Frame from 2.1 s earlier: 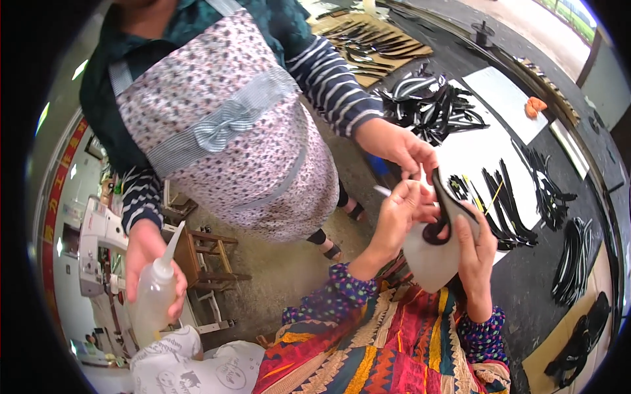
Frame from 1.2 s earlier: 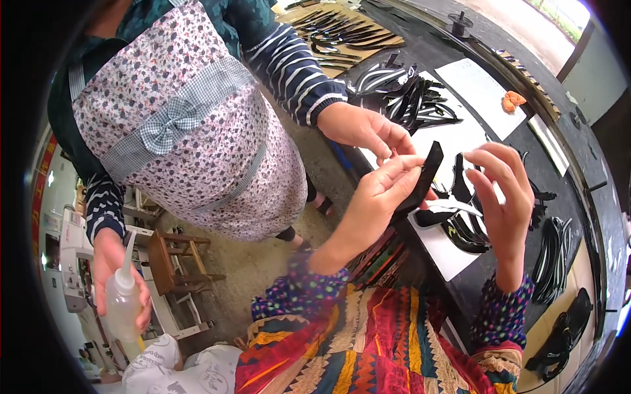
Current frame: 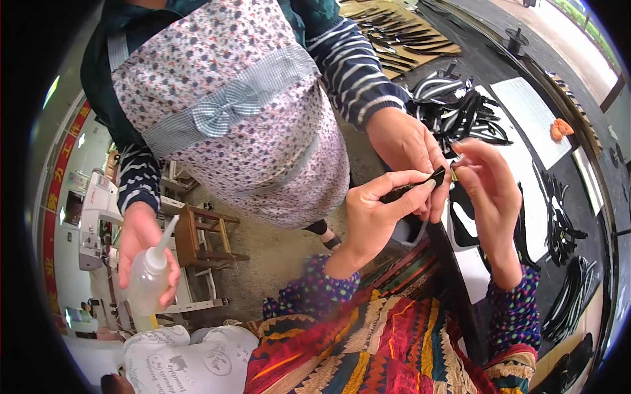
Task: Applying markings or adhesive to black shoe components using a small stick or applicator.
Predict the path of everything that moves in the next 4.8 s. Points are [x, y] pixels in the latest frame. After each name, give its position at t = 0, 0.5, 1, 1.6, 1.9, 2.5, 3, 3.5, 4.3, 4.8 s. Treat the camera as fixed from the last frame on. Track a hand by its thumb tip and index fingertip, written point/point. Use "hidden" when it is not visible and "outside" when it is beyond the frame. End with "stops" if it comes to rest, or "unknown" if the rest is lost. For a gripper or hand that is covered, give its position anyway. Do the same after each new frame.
black shoe upper with grey lining: [414, 197] [383, 187] [345, 163] [294, 136] hidden hidden hidden hidden hidden hidden
glossy black shoe upper: [463, 229] [463, 229] [463, 229] [463, 229] [463, 229] [463, 229] [480, 225] [453, 219] [558, 386] hidden
left hand: [426, 190]/[426, 177] [382, 170]/[385, 158] [329, 137]/[328, 132] [303, 167]/[283, 157] [402, 195]/[405, 184] [278, 207]/[278, 213] [473, 235]/[488, 213] [466, 216]/[481, 199] [484, 239]/[495, 226] [483, 240]/[492, 236]
right hand: [458, 173]/[461, 149] [416, 170]/[404, 149] [409, 137]/[394, 126] [407, 290]/[392, 280] [433, 291]/[427, 280] outside [491, 234]/[511, 233] [470, 236]/[475, 229] outside unknown

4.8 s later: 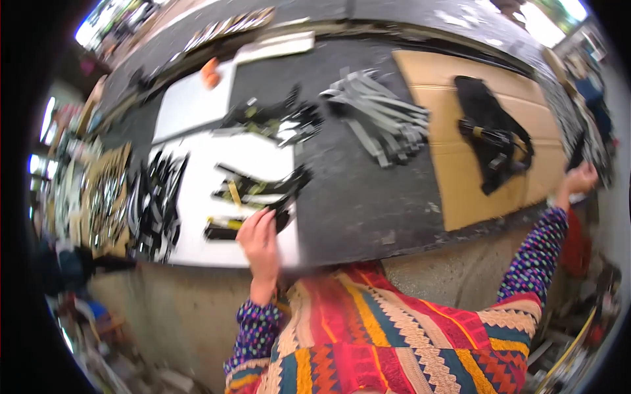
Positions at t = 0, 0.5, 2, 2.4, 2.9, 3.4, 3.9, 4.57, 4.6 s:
yellow and white template strip: [231, 224] [231, 224] [231, 218] [242, 181] [245, 175] [236, 200] stops
curved black shoe strip: hidden hidden hidden [247, 216] [242, 203] [242, 205] [239, 194] stops
left hand: [272, 223]/[271, 212] [282, 225]/[279, 215] [240, 238]/[236, 228] [237, 216]/[232, 198] [227, 212]/[220, 198] [241, 229]/[232, 213] [243, 240]/[236, 226] [241, 248]/[234, 237] [240, 248]/[233, 237]
right hand: [585, 159]/[589, 163] [403, 148]/[388, 141] [250, 224]/[248, 216] [260, 187]/[260, 182] [262, 185]/[263, 180] [257, 202]/[252, 194] [260, 199]/[247, 192] [262, 205]/[248, 199] [261, 201]/[251, 196]

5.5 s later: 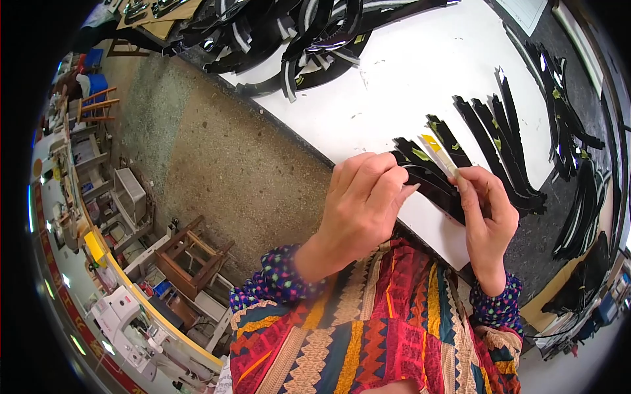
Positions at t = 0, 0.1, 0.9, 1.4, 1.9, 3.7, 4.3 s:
yellow and white template strip: [440, 156] [438, 158] [441, 162] [437, 162] [446, 157] [428, 165] [428, 168]
curved black shoe strip: [451, 146] [455, 151] [455, 151] [455, 151] [466, 147] [472, 159] [472, 159]
left hand: [401, 185]/[403, 167] [403, 180]/[404, 164] [400, 183]/[407, 153] [405, 185]/[412, 161] [399, 191]/[417, 172] [411, 201]/[416, 172] [410, 204]/[417, 175]
right hand: [462, 180]/[463, 167] [462, 183]/[463, 170] [462, 190]/[465, 176] [464, 198]/[468, 173] [474, 192]/[477, 169] [447, 191]/[448, 175] [441, 193]/[449, 171]

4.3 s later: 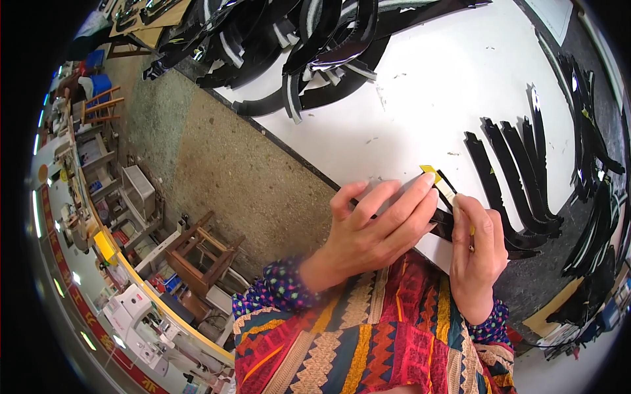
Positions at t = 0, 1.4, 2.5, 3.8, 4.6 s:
left hand: [422, 223]/[430, 195] [423, 224]/[432, 189] [421, 219]/[432, 189] [425, 214]/[437, 186] [426, 211]/[442, 185]
right hand: [454, 212]/[464, 193] [457, 212]/[466, 194] [460, 214]/[465, 193] [461, 217]/[460, 195] [552, 199]/[499, 186]

